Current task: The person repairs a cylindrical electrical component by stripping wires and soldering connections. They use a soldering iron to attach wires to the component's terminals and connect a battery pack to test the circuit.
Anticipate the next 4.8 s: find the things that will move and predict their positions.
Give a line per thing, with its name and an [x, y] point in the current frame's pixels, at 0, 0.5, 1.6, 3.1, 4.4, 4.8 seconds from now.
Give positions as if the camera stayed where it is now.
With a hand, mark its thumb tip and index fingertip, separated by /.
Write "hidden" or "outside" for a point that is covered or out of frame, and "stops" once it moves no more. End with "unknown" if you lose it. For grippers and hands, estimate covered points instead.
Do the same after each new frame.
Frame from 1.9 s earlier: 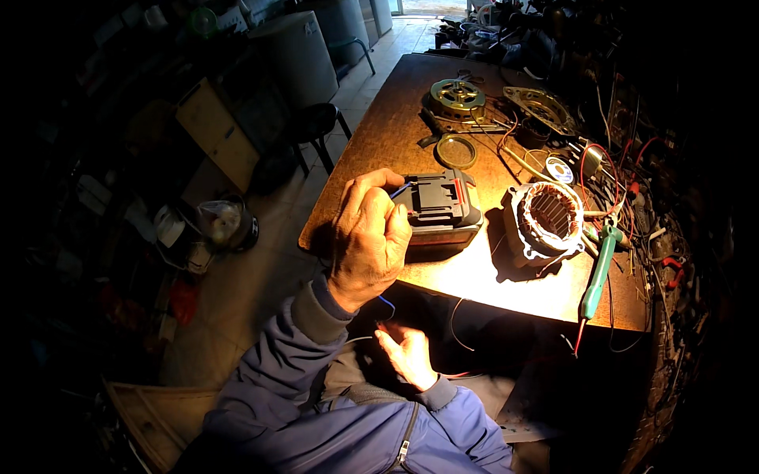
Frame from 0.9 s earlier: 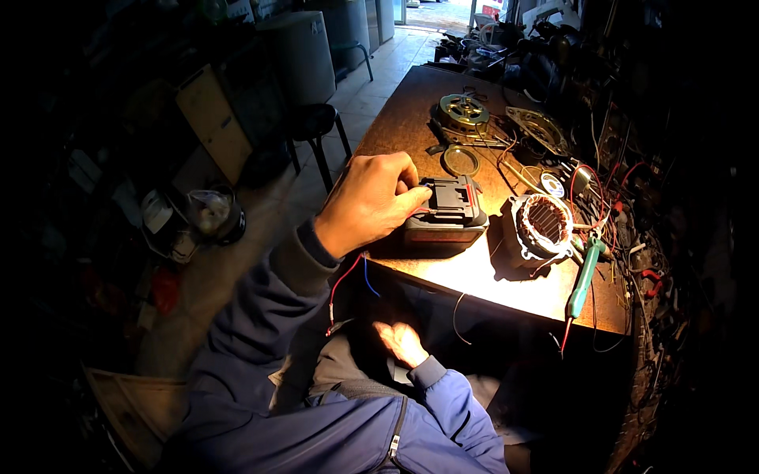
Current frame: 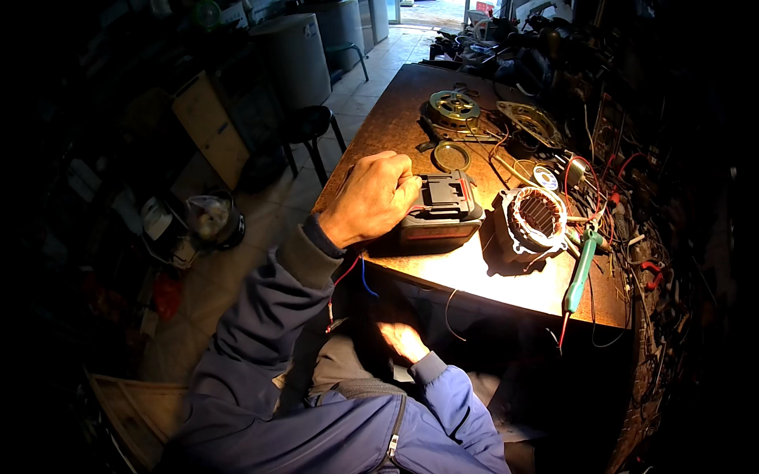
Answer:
black battery pack: [440, 210] [448, 208] [445, 211] [449, 204] [574, 290] [693, 328]
red and blue wire harness: [359, 258] [368, 263] [366, 240] [370, 238] [421, 323] [664, 322]
left hand: [417, 180]/[397, 186] [424, 180]/[404, 188] [428, 177]/[431, 169] [394, 249]/[385, 201] [536, 364]/[494, 189] [674, 348]/[698, 289]
right hand: [376, 329]/[374, 318] [377, 328]/[374, 314] [371, 325]/[380, 335] [379, 331]/[384, 341] [401, 348]/[403, 335] [493, 374]/[496, 363]

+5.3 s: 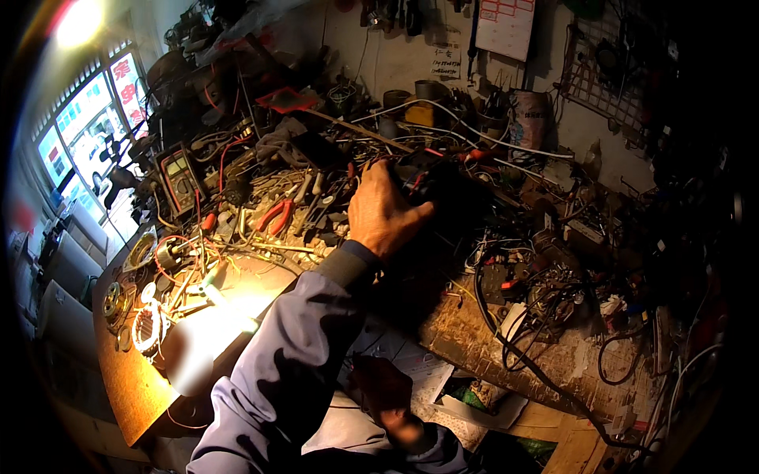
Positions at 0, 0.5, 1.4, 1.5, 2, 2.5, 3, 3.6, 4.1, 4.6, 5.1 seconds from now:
black battery pack: [427, 187] [438, 207] [438, 207] [438, 207] [438, 207] [438, 207] hidden hidden hidden hidden hidden
red and blue wire harness: [356, 353] [374, 251] [363, 274] [364, 272] [365, 276] [345, 307] stops
cylindrical motor stator with copper windings: [152, 328] [152, 328] [152, 328] [152, 328] [152, 328] [152, 328] [152, 328] [153, 333] [133, 346] stops
left hand: [427, 203]/[390, 171] [376, 264]/[347, 199] [349, 233]/[343, 224] [347, 231]/[345, 224] [363, 235]/[360, 229] [307, 391]/[307, 382] [145, 405]/[140, 398] [150, 362]/[141, 333] [124, 352]/[124, 342] [131, 364]/[127, 354] [133, 362]/[133, 357]
right hand: [351, 371]/[351, 360] [356, 364]/[357, 353] [375, 376]/[374, 364] [378, 378]/[377, 368] [390, 384]/[384, 374] [418, 382]/[418, 373] [245, 378]/[238, 359] [180, 359]/[166, 300] [162, 370]/[140, 312] [125, 304]/[126, 302] [127, 316]/[129, 313]

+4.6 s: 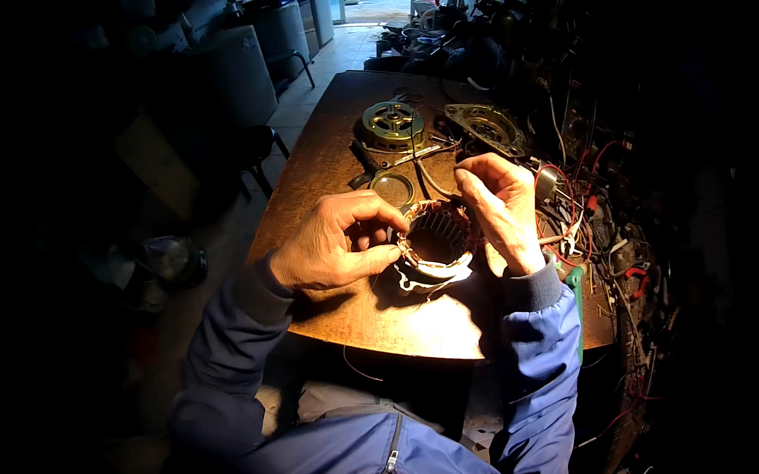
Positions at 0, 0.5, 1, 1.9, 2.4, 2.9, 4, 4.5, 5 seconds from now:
left hand: [393, 254]/[401, 236] [393, 249]/[398, 242] [395, 242]/[397, 238] [389, 266]/[385, 252] [390, 247]/[390, 239] [396, 243]/[397, 238] [400, 242]/[399, 240] [395, 238]/[394, 237] [391, 249]/[402, 227]
right hand: [456, 173]/[454, 171] [440, 186]/[437, 181] [439, 187]/[434, 181] [429, 237]/[431, 225] [428, 248]/[428, 234] [431, 248]/[428, 232] [422, 251]/[420, 240] [447, 198]/[444, 191] [433, 196]/[429, 187]

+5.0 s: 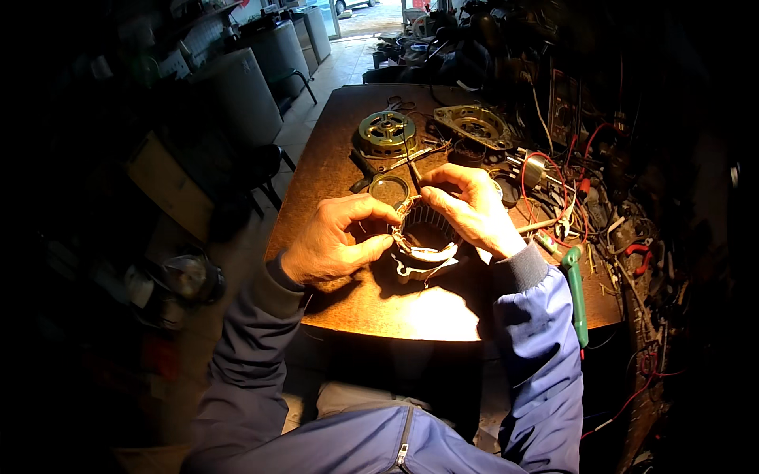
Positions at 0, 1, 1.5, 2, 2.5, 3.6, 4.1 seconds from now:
cylindrical motor stator with copper windings: [426, 238] [414, 240] [410, 239] [408, 239] [410, 239] [430, 232] [430, 232]
left hand: [389, 242]/[398, 222] [377, 238]/[382, 232] [372, 235]/[373, 227] [367, 232]/[367, 225] [370, 233]/[372, 225] [318, 155]/[321, 181] [369, 182]/[382, 165]
right hand: [425, 192]/[423, 184] [414, 190]/[409, 182] [410, 191]/[406, 186] [406, 191]/[405, 185] [411, 190]/[407, 183] [589, 209]/[618, 243] [520, 215]/[549, 240]

